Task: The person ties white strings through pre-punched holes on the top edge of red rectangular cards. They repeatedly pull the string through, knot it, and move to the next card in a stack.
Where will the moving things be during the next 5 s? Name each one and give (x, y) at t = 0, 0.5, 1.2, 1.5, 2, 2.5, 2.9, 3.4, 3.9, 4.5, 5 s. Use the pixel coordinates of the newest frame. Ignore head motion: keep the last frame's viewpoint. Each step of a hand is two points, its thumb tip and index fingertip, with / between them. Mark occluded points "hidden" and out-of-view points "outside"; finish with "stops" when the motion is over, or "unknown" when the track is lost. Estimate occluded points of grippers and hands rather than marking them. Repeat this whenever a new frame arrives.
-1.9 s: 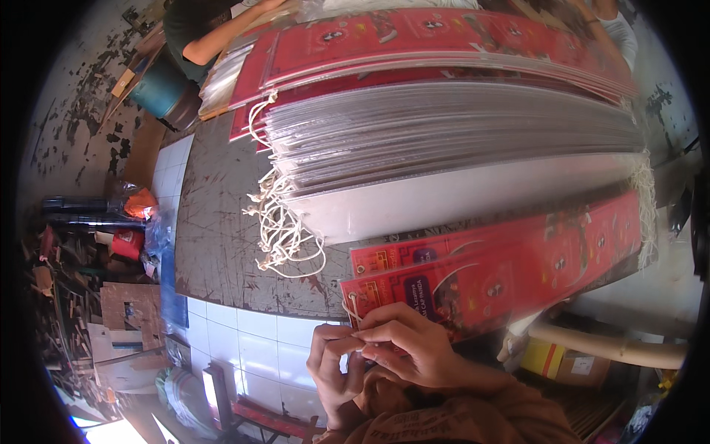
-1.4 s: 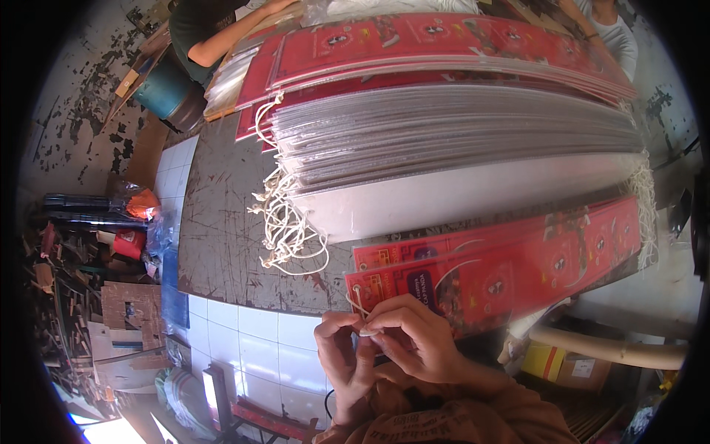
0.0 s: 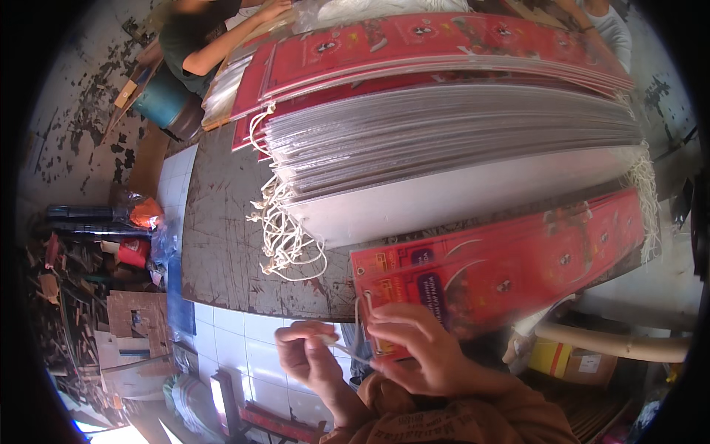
long red card with white back: (519, 270) (519, 257) (471, 205) (478, 194) (506, 190) (482, 206) (481, 183) stops
white string: (353, 339) (348, 310) (303, 261) stops
white string: hidden hidden hidden hidden hidden hidden hidden hidden (643, 258) (644, 288) (419, 310)
large stack of strung cards: (449, 133) (449, 133) (449, 133) (449, 133) (475, 150) (453, 162) (458, 126) stops
left hand: (311, 336)/(310, 332) (255, 331)/(257, 328) (260, 330)/(261, 331) (263, 324)/(268, 325) (313, 277)/(288, 261) (320, 250)/(285, 224) (325, 263)/(302, 240) (358, 337)/(355, 333) (388, 347)/(378, 341) (412, 354)/(399, 345) (445, 379)/(447, 366)
right hand: (378, 364)/(374, 323) (472, 328)/(474, 306) (439, 226)/(435, 205) (478, 211)/(434, 193) (537, 229)/(544, 206) (546, 211)/(542, 195) (542, 213)/(551, 199) (600, 260)/(605, 256) (639, 264)/(641, 265) (640, 300)/(635, 292) (456, 380)/(469, 376)

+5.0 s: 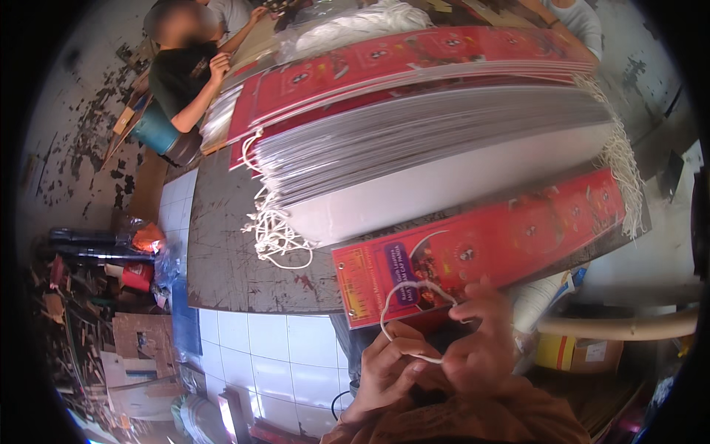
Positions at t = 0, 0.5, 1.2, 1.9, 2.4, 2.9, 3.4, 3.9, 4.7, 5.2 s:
white string: (394, 294) (384, 332) (469, 306) (465, 285) (390, 326) (371, 331) stops
left hand: (425, 359)/(427, 348) (405, 358)/(404, 351) (354, 327)/(343, 313) (357, 328)/(347, 320) (347, 344)/(356, 330) (357, 341)/(364, 328) (359, 339)/(365, 327) stops
right hand: (432, 357)/(447, 354) (436, 352)/(430, 337) (545, 274)/(532, 273) (474, 274)/(465, 259) (403, 335)/(392, 315) (381, 351)/(370, 330) (381, 350)/(368, 329) (381, 346)/(371, 327) (377, 343)/(374, 327) (384, 350)/(376, 334)

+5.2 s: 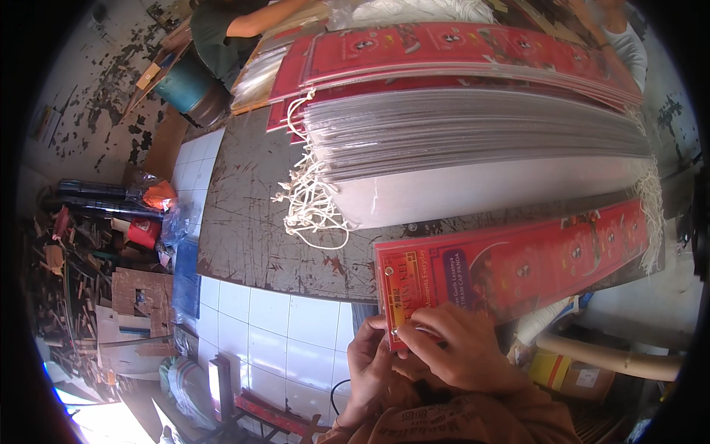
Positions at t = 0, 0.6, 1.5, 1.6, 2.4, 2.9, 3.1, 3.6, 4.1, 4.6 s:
long red card with white back: (530, 265) (530, 269) (529, 274) (532, 274) (540, 270) (535, 278) (538, 281) (533, 282) (532, 285) (537, 281)
white string: (406, 326) (402, 331) (390, 337) (391, 337) (361, 345) (403, 351) (417, 358) (484, 337) (487, 325) (424, 327)
left hand: (389, 334)/(393, 322) (390, 339)/(395, 326) (394, 343)/(393, 331) (392, 344)/(392, 335) (281, 337)/(286, 338) (354, 325)/(361, 301) (401, 322)/(388, 300) (400, 321)/(386, 304) (400, 326)/(389, 308) (394, 326)/(393, 303)
right hand: (414, 348)/(410, 331) (413, 351)/(410, 333) (400, 352)/(409, 340) (402, 352)/(411, 340) (445, 355)/(440, 335) (433, 366)/(433, 343) (435, 370)/(436, 347) (599, 281)/(586, 312) (600, 249)/(592, 259) (443, 311)/(443, 297)

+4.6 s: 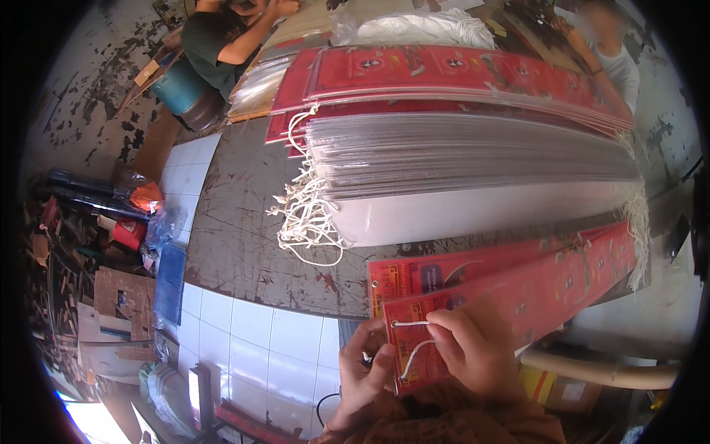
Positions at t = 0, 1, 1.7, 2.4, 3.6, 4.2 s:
long red card with white back: (526, 300) (521, 305) (524, 306) (527, 303) (524, 285) (520, 287)
white string: (416, 344) (403, 356) (398, 361) (408, 324) (394, 321) (385, 309)
left hand: (386, 343)/(384, 320) (381, 331)/(388, 316) (382, 334)/(381, 320) (350, 329)/(356, 321) (391, 363)/(391, 352) (351, 403)/(408, 342)
right hand: (435, 329)/(437, 316) (405, 338)/(419, 325) (411, 352)/(408, 330) (401, 378)/(402, 339) (411, 373)/(403, 351) (394, 372)/(403, 356)

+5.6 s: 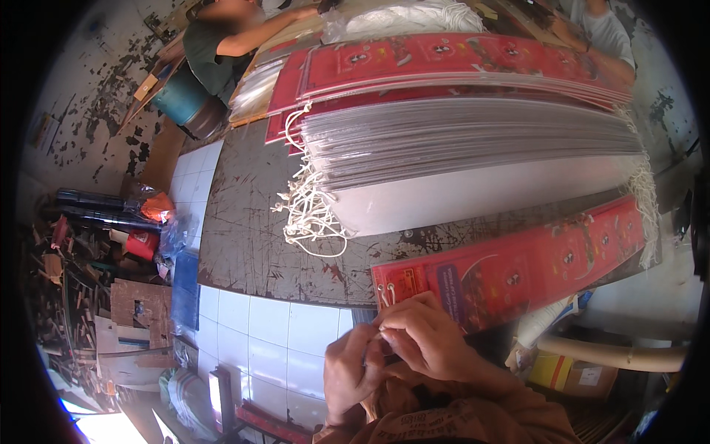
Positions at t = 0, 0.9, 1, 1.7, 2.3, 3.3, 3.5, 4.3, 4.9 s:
long red card with white back: (521, 273) (519, 273) (519, 273) (519, 274) (519, 274) (499, 264) (486, 207) (497, 203) (497, 203)
white string: (386, 302) (382, 303) (382, 303) (380, 313) (377, 320) (297, 297) (312, 242) stops
left hand: (378, 341)/(379, 333) (375, 329)/(362, 311) (376, 328)/(360, 309) (370, 327)/(361, 327) (374, 340)/(366, 335) (264, 313)/(260, 300) (264, 315)/(257, 295) (311, 317)/(315, 309) (317, 326)/(320, 317)
right hand: (385, 337)/(387, 327) (389, 334)/(386, 320) (389, 334)/(386, 320) (387, 339)/(373, 322) (388, 337)/(374, 317) (489, 280)/(503, 252) (499, 224)/(505, 188) unknown

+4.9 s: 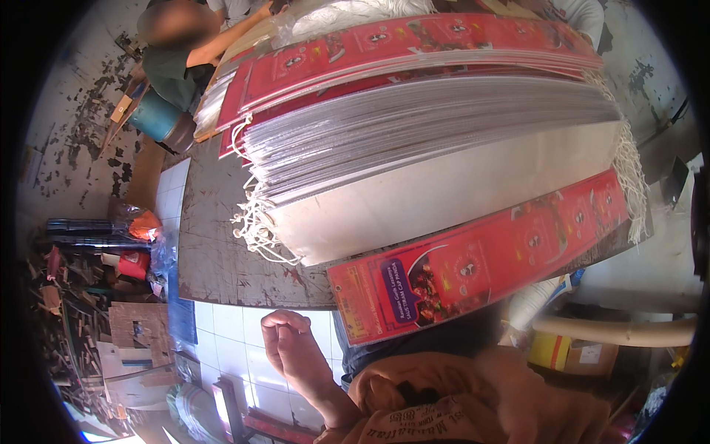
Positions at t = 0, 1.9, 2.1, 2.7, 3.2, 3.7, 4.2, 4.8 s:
left hand: (282, 328)/(285, 319) (288, 312)/(282, 280) (293, 303)/(286, 272) (291, 297)/(296, 275) (310, 326)/(316, 322) (346, 333)/(341, 325) (352, 332)/(339, 316) (350, 340)/(347, 318)

